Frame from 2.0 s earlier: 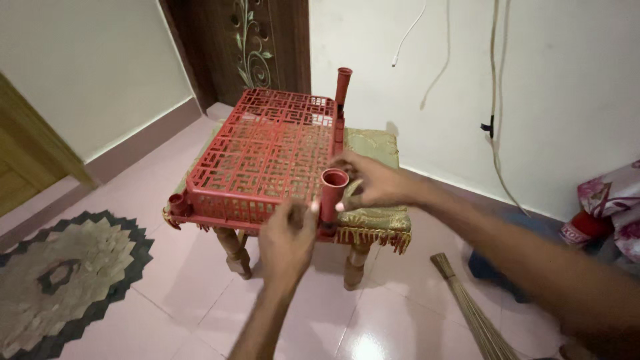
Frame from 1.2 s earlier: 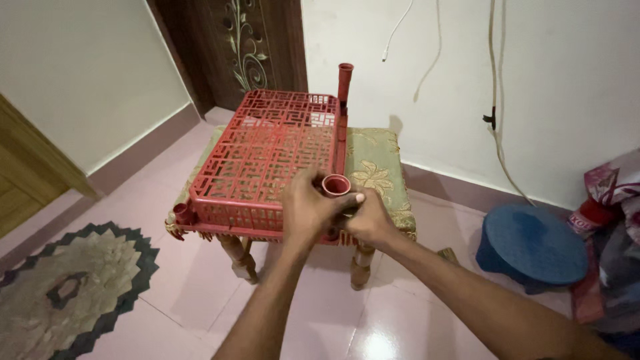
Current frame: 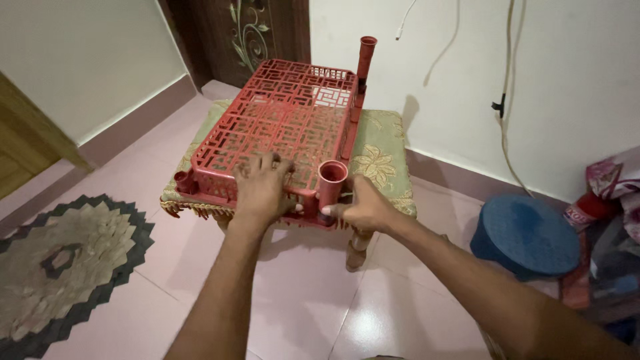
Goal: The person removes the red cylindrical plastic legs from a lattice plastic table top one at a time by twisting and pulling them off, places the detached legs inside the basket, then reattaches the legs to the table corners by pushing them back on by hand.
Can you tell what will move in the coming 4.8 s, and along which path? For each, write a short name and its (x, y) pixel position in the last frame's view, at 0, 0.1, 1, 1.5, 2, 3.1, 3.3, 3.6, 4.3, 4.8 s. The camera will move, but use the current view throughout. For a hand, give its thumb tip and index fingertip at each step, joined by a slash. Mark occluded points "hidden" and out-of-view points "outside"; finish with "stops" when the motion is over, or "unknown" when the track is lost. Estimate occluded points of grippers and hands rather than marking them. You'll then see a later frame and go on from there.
red lattice plastic tray table top: (282, 132) (276, 137) (254, 151) (254, 150) (255, 148) (258, 136) (265, 150) (266, 145) hidden hidden
short red plastic leg: (330, 188) (332, 187) (346, 175) (345, 176) (344, 175) (379, 114) (375, 105) (369, 105) hidden hidden
left hand: (298, 210)/(290, 170) (296, 212)/(288, 175) (362, 197)/(338, 181) (362, 198)/(338, 172) (358, 193)/(340, 171) (246, 179)/(195, 197) (285, 189)/(242, 213) (254, 206)/(245, 216) outside unknown
right hand: (327, 211)/(328, 196) (328, 215)/(326, 196) (350, 209)/(340, 187) (344, 206)/(340, 184) (348, 205)/(340, 186) (365, 149)/(361, 128) (368, 136)/(360, 119) (363, 138)/(364, 126) outside unknown

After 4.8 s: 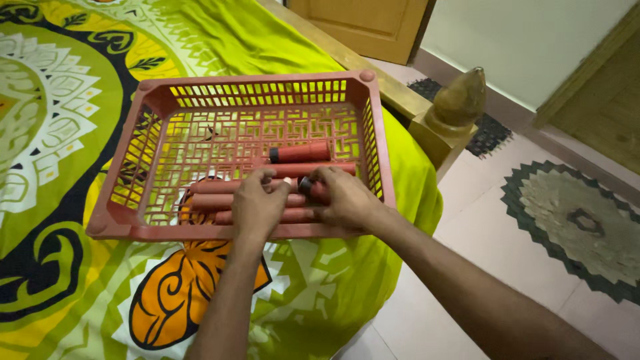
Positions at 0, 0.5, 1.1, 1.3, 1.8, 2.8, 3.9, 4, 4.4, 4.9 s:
short red plastic leg: (316, 189) (335, 175) outside outside outside outside outside outside outside outside
left hand: (288, 179)/(272, 171) (315, 156)/(305, 154) (631, 242)/(621, 254) outside outside outside outside outside outside outside
right hand: (308, 214)/(313, 179) (335, 188)/(328, 163) outside outside outside outside outside outside outside outside

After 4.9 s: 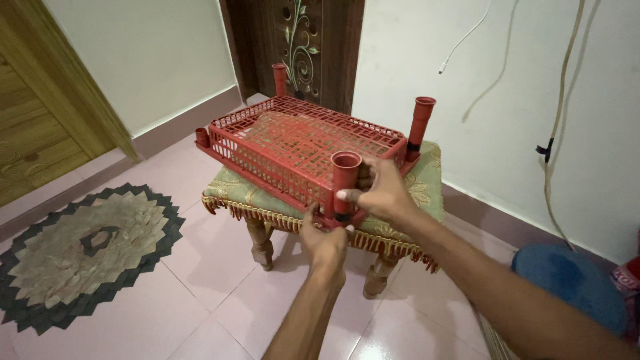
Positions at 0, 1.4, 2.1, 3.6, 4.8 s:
red lattice plastic tray table top: (305, 148) (308, 143) (309, 147) (333, 156) (334, 154)
short red plastic leg: (419, 124) (419, 124) (419, 124) (417, 97) hidden
short red plastic leg: (345, 183) (358, 177) (358, 173) (462, 167) hidden
left hand: (346, 230)/(318, 205) (374, 186)/(351, 172) (371, 179)/(349, 161) (364, 195)/(339, 188) (204, 273)/(187, 271)
right hand: (336, 197)/(336, 166) (347, 222)/(353, 206) (346, 215)/(355, 203) (435, 194)/(435, 168) (205, 242)/(199, 235)

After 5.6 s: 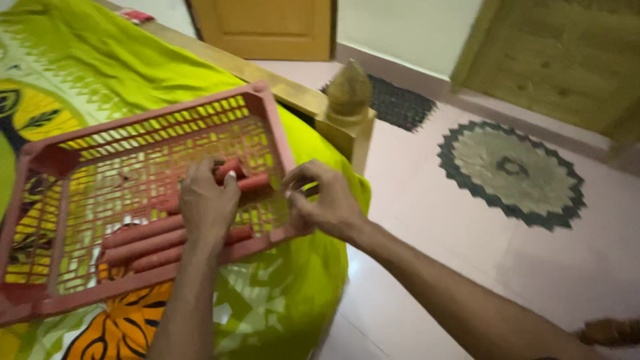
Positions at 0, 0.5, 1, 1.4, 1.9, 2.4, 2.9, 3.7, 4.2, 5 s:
short red plastic leg: (228, 168) (227, 174) (387, 123) outside outside outside outside outside outside outside
left hand: (230, 174)/(220, 165) (211, 187)/(207, 177) (372, 150)/(368, 133) outside outside outside outside outside outside outside
right hand: (294, 197)/(288, 185) (258, 190)/(255, 175) (400, 156)/(412, 137) outside outside outside outside outside outside outside

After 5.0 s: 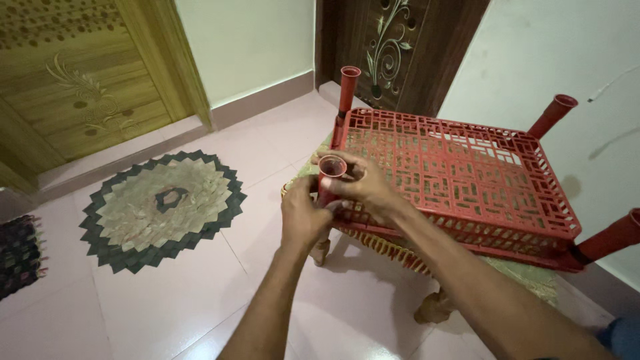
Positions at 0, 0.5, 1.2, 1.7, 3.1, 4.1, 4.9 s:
left hand: (340, 203)/(322, 186) (331, 190)/(319, 173) (340, 165)/(315, 158) (334, 180)/(321, 173) (346, 183)/(320, 170) (351, 182)/(324, 170) (348, 186)/(325, 165)
right hand: (325, 187)/(320, 159) (326, 186)/(319, 153) (328, 203)/(323, 176) (323, 206)/(326, 189) (335, 206)/(324, 186) stops

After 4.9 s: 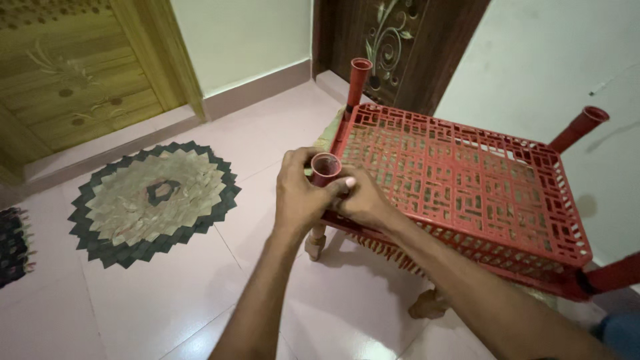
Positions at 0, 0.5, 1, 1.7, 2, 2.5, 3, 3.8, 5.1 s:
red lattice plastic tray table top: (456, 186) (456, 186) (452, 191) (439, 194) (449, 192) (448, 191) (493, 78) (494, 71) (444, 146)
short red plastic leg: (577, 130) (577, 130) (582, 131) (576, 133) (592, 133) (593, 133) (597, 228) (559, 161) (545, 152)
short red plastic leg: (614, 275) (614, 275) outside (621, 275) (637, 277) (637, 277) outside outside (586, 268)
short red plastic leg: (324, 174) (323, 177) (322, 180) (307, 189) (305, 188) (300, 186) outside (295, 56) (292, 180)
left hand: (344, 181)/(320, 160) (341, 192)/(313, 165) (347, 208)/(333, 200) (303, 112)/(305, 123) (349, 128)/(345, 139) (351, 155)/(344, 154) (358, 46)/(364, 47) (321, 19)/(327, 13) (298, 106)/(309, 114)
right hand: (328, 199)/(316, 184) (331, 204)/(326, 173) (445, 185)/(453, 167) (525, 176)/(543, 165) (525, 189)/(548, 186) (521, 192)/(536, 208) outside/(635, 107) outside (598, 181)/(586, 186)

